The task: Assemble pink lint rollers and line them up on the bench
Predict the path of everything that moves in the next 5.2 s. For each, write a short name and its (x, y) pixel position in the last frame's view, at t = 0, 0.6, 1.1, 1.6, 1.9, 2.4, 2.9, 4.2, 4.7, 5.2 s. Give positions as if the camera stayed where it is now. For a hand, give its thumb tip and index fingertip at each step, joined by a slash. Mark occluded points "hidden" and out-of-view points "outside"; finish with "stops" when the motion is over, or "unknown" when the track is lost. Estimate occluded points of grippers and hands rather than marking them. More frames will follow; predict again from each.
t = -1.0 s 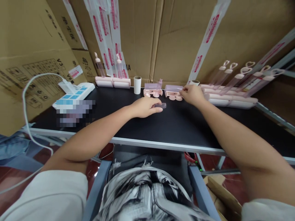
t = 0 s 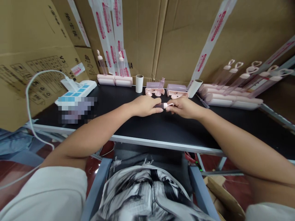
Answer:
white adhesive roll: (194, 88) (194, 88) (194, 88) (194, 88) (195, 88) (199, 77) (172, 98) (162, 98) (164, 97) (165, 94)
round pink end plug: (181, 98) (181, 98) (181, 98) (181, 98) (181, 98) (181, 98) hidden (176, 92) (172, 94) (171, 92)
left hand: (161, 110)/(157, 106) (161, 112)/(156, 106) (163, 111)/(156, 106) (155, 108)/(154, 105) (154, 112)/(154, 109) (157, 112)/(159, 103) (169, 109)/(171, 93) (163, 106)/(162, 95) (165, 105)/(162, 94) (165, 102)/(162, 93)
right hand: (165, 109)/(169, 112) (164, 111)/(169, 114) (162, 110)/(170, 114) (190, 88)/(188, 89) (200, 85)/(198, 81) (205, 76)/(207, 76) (173, 89)/(174, 93) (174, 91)/(180, 90) (171, 96)/(176, 99) (174, 96)/(172, 96)

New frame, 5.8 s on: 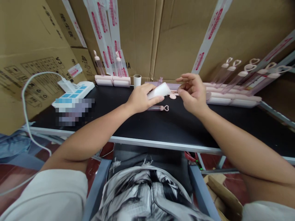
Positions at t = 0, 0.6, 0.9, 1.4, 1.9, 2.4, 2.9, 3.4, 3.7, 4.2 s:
white adhesive roll: (159, 92) (152, 89) (152, 90) (151, 87) (155, 87) (159, 87) (162, 90) (162, 90) (163, 92) (161, 90)
round pink end plug: (173, 96) (174, 99) (174, 99) (173, 99) (173, 87) (174, 87) (173, 82) stops
left hand: (164, 99)/(157, 92) (155, 84)/(152, 76) (156, 82)/(149, 79) (152, 83)/(143, 79) (157, 80)/(151, 83) (160, 85)/(155, 87) (164, 94)/(160, 93) (165, 95)/(161, 93) (165, 97)/(162, 94) (163, 96)/(159, 93)
right hand: (176, 91)/(178, 79) (172, 101)/(171, 95) (171, 101)/(170, 99) (173, 101)/(175, 102) (171, 92)/(176, 92) (172, 93)/(174, 89) (180, 90)/(192, 69) (176, 94)/(185, 74) (174, 94)/(183, 73) (187, 86)/(184, 78)

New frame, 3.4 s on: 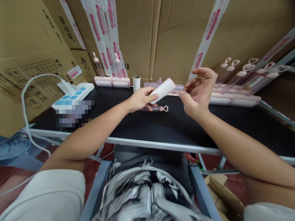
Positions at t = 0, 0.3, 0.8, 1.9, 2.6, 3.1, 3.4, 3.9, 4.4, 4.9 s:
white adhesive roll: (161, 91) (162, 93) (161, 91) (155, 83) (158, 87) (165, 97) (165, 97) (164, 98) (163, 97) (162, 100)
pink roller frame: (175, 93) (175, 93) (175, 93) (178, 89) (173, 109) (168, 108) (167, 107) (164, 107) (166, 105) (163, 108)
left hand: (164, 96)/(161, 94) (165, 98)/(161, 95) (163, 96)/(159, 94) (156, 83)/(155, 88) (161, 86)/(158, 94) (169, 98)/(165, 99) (168, 101)/(165, 98) (164, 106)/(164, 96) (165, 103)/(162, 99) (164, 97)/(162, 93)
right hand: (175, 94)/(184, 75) (174, 94)/(182, 74) (187, 86)/(184, 78) (189, 92)/(189, 91) (174, 98)/(172, 97) (170, 94)/(174, 92) (172, 96)/(171, 93) (172, 87)/(167, 96) (173, 92)/(168, 99) (172, 93)/(165, 100)

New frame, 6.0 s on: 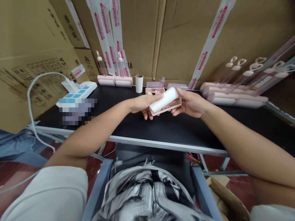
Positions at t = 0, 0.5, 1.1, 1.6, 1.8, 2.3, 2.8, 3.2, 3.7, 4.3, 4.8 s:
translucent pink handle tube: (156, 108) (156, 108) (156, 108) (156, 108) (156, 108) (156, 108) (156, 108) (156, 108) (156, 108) (156, 108) (165, 97)
white adhesive roll: (164, 100) (165, 101) (165, 100) (166, 102) (167, 104) (167, 104) (166, 98) (164, 94) (173, 85) (151, 82) (142, 79)
pink roller frame: (167, 109) (168, 108) (168, 107) (183, 97) (185, 99) (186, 102) (185, 94) (179, 91) (172, 93) (156, 87) (149, 81)
left hand: (167, 94)/(162, 110) (170, 99)/(162, 107) (170, 100)/(167, 98) (167, 107)/(159, 99) (167, 108)/(159, 100) (167, 108)/(159, 102) (167, 104)/(158, 96) (166, 101)/(155, 93) (163, 98)/(159, 77) (156, 88)/(151, 85) (151, 83)/(147, 80)
right hand: (175, 89)/(168, 99) (180, 91)/(169, 100) (178, 96)/(179, 98) (180, 105)/(184, 101) (178, 109)/(186, 104) (178, 111)/(188, 108) (179, 102)/(183, 96) (172, 102)/(174, 86) (185, 83)/(182, 83) (159, 106)/(158, 96) (167, 101)/(163, 99)

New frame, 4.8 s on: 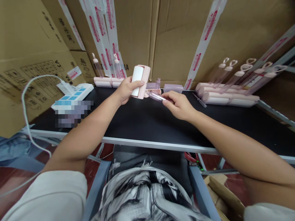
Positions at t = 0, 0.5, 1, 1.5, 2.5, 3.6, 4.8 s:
translucent pink handle tube: (158, 98) (161, 96) (160, 97) (159, 97) (164, 92) (145, 95) (150, 99)
pink heart loop cap: hidden hidden hidden hidden (167, 110) hidden (131, 114)
white adhesive roll: (137, 80) (139, 84) (140, 86) (142, 87) (158, 66) (164, 86) (165, 97)
pink roller frame: (144, 82) (147, 87) (147, 89) (148, 90) (162, 77) (156, 88) (159, 100)
translucent purple roller cover: (173, 88) (173, 88) (173, 88) (173, 88) hidden (184, 87) (172, 94)
left hand: (146, 84)/(143, 81) (147, 90)/(146, 84) (149, 92)/(147, 85) (151, 93)/(149, 85) (158, 95)/(162, 88) (155, 95)/(154, 95) (158, 103)/(152, 108)
right hand: (163, 102)/(159, 100) (164, 100)/(160, 96) (163, 101)/(159, 97) (163, 103)/(159, 97) (162, 100)/(164, 94) (182, 88)/(182, 77) (170, 91)/(169, 84)

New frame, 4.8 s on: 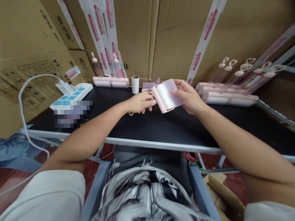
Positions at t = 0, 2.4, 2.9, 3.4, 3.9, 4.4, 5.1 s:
translucent pink handle tube: (150, 99) hidden (273, 90) (269, 91) stops
pink heart loop cap: (131, 114) hidden (291, 79) stops
pink roller frame: (159, 100) hidden (245, 106) stops
translucent purple roller cover: (172, 93) hidden (244, 111) stops
translucent pink handle tube: (158, 81) (158, 81) (158, 81) (158, 81) (159, 80) (165, 90) (163, 84)
left hand: (158, 103)/(152, 108) (157, 89)/(156, 95) (150, 83)/(150, 88) (140, 90)/(144, 86) (149, 93)/(146, 92) (150, 90)/(148, 89) (149, 82)/(147, 86)

